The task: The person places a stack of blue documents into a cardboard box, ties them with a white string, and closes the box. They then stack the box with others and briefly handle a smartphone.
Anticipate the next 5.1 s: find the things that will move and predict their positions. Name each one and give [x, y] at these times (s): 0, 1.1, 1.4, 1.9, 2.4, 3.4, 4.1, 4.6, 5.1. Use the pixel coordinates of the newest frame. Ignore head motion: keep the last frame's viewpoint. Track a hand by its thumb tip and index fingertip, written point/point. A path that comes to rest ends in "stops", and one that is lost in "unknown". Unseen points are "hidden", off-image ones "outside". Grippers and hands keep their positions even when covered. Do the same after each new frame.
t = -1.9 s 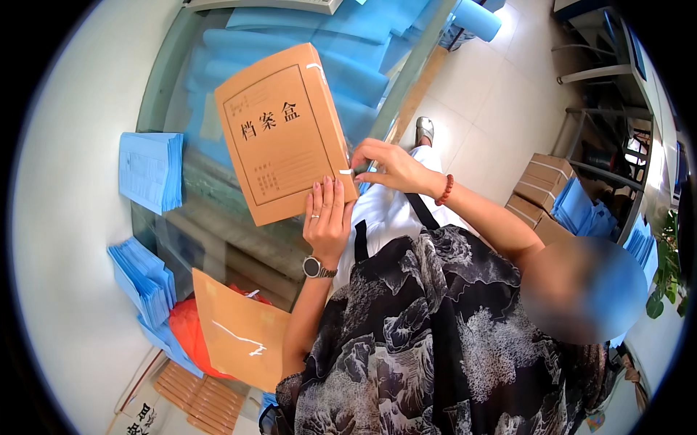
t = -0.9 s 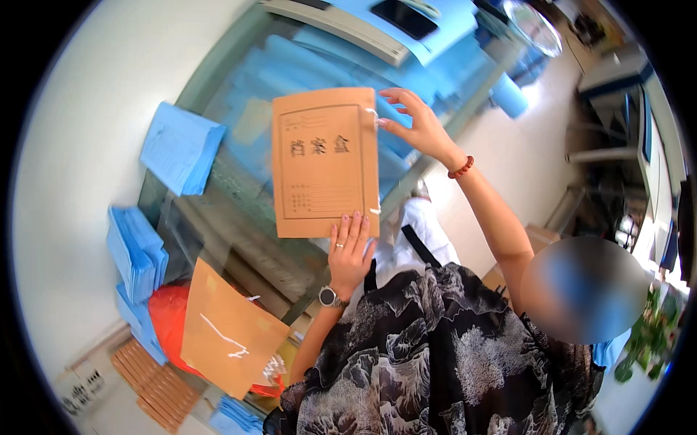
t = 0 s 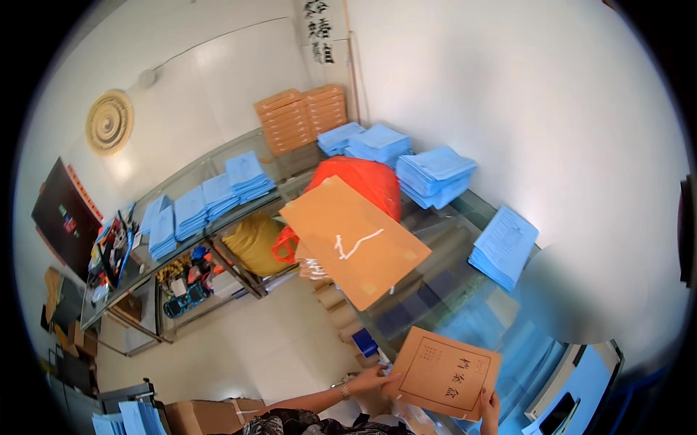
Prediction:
closed brown cardboard archive box: [446, 373] [219, 225] [222, 194] [231, 149] [297, 86] [321, 85] stops
left hand: [397, 377]/[387, 373] [214, 280]/[221, 275] [207, 238]/[213, 235] [224, 197]/[226, 194] [258, 187]/[253, 175] [255, 191]/[252, 181] [249, 196]/[253, 186] [253, 246]/[259, 246] [276, 329]/[286, 334]
right hand: [482, 393]/[483, 391] [267, 246]/[268, 236] [226, 246]/[237, 233] [241, 182]/[249, 174] [309, 98]/[314, 96] [326, 90]/[332, 98] [263, 192]/[275, 196] [244, 260]/[263, 266] [243, 355]/[261, 369]

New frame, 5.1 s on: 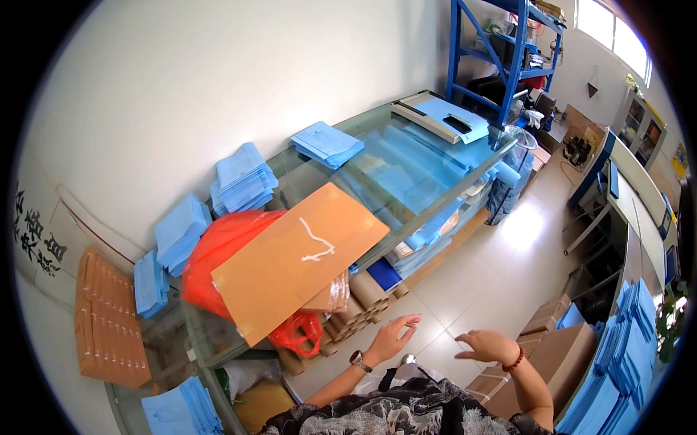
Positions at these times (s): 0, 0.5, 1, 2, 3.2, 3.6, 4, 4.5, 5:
stack of blue documents: [327, 144] [327, 144] [323, 149] [339, 151] [416, 204] [416, 200] [416, 176] [413, 170] [414, 178]
left hand: [413, 330]/[417, 317] [341, 169]/[333, 173] [321, 158]/[321, 169] [341, 164]/[337, 168] [425, 235]/[420, 251] [423, 231]/[398, 243] [421, 209]/[397, 205] [392, 207]/[363, 200] [387, 207]/[368, 200]
right hand: [456, 357]/[460, 340] [475, 287]/[474, 276] [472, 222]/[472, 216] [465, 199]/[462, 195] [418, 181]/[415, 183] [423, 186]/[415, 186] [432, 173]/[424, 169] [439, 171]/[422, 156] [434, 179]/[420, 163]

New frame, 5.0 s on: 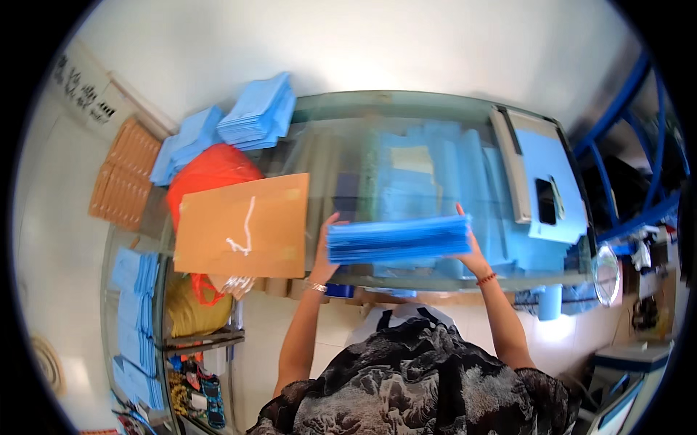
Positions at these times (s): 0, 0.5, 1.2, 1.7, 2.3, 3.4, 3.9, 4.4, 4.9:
stack of blue documents: [399, 240] [410, 230] [417, 226] [407, 229] [397, 228] [403, 242] [419, 237] [437, 254] [440, 255]
left hand: [352, 242]/[342, 219] [368, 247]/[354, 214] [412, 229]/[408, 205] [400, 235]/[402, 197] [394, 234]/[398, 197] [355, 245]/[353, 234] [376, 254]/[371, 245] [305, 261]/[285, 231] [267, 275]/[264, 252]
right hand: [440, 252]/[450, 214] [449, 251]/[457, 215] [391, 285]/[382, 276] [374, 284]/[368, 275] [378, 284]/[375, 278] [448, 261]/[451, 239] [466, 252]/[464, 242] [479, 267]/[474, 263] [482, 268]/[477, 264]

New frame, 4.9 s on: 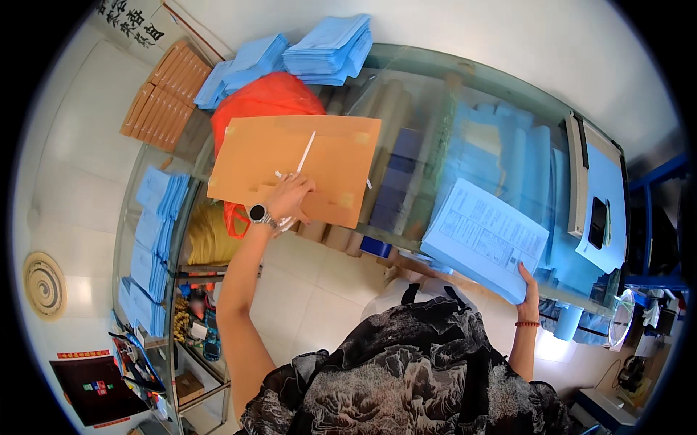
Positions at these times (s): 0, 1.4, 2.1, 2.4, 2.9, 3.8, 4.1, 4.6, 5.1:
stack of blue documents: [485, 239] [472, 224] [463, 226] [443, 223] [426, 225] [459, 198] [458, 200] [458, 208] [463, 211]
unfolded brown cardboard archive box with white strings: [296, 167] [470, 131] [470, 131] [466, 193] [463, 192] [470, 202] stops
left hand: [305, 218]/[307, 193] [409, 264]/[417, 238] [411, 223]/[417, 225] [403, 234]/[401, 223] [384, 236]/[382, 225] [422, 195]/[419, 186] [418, 201]/[415, 195] [422, 210]/[418, 199] [426, 209]/[422, 199]
right hand: [521, 265]/[516, 260] [535, 261]/[530, 248] [506, 240]/[500, 231] [500, 224]/[511, 218] [497, 225]/[513, 203] [517, 228]/[520, 222] [524, 214]/[529, 206] [565, 221]/[566, 220] [531, 210]/[530, 212]

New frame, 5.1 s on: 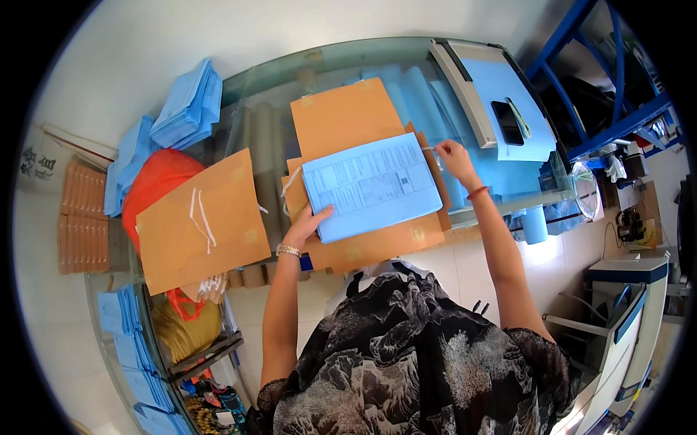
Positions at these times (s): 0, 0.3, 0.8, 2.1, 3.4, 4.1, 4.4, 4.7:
left hand: [331, 206]/[327, 198] [326, 204]/[323, 199] [329, 207]/[326, 201] [391, 238]/[393, 194] [411, 238]/[415, 205] [411, 233]/[415, 199] stops
right hand: [434, 150]/[435, 152] [490, 139]/[488, 138] [416, 172]/[419, 152] [398, 143]/[402, 127] [339, 109]/[346, 88] [347, 102]/[352, 82] [344, 98]/[352, 83] [352, 83]/[357, 73]

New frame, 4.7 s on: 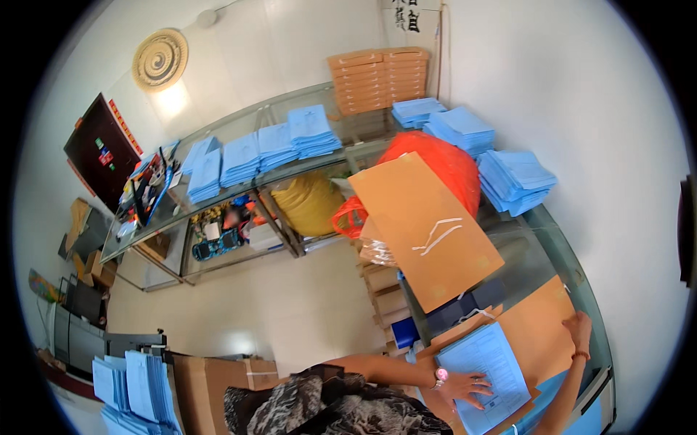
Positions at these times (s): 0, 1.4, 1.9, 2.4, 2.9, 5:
unfolded brown cardboard archive box with white strings: [501, 359] [480, 378] [490, 381] [495, 366] [488, 371] [491, 372]
left hand: [450, 413]/[482, 408] [441, 407]/[463, 397] [477, 337]/[492, 311] [491, 312]/[492, 302] [492, 314]/[492, 311] [505, 314]/[505, 315]
right hand: [564, 322]/[573, 322] [455, 404]/[469, 391] [546, 369]/[556, 357] [494, 337]/[509, 336] [489, 340]/[504, 339] [501, 344]/[512, 336]

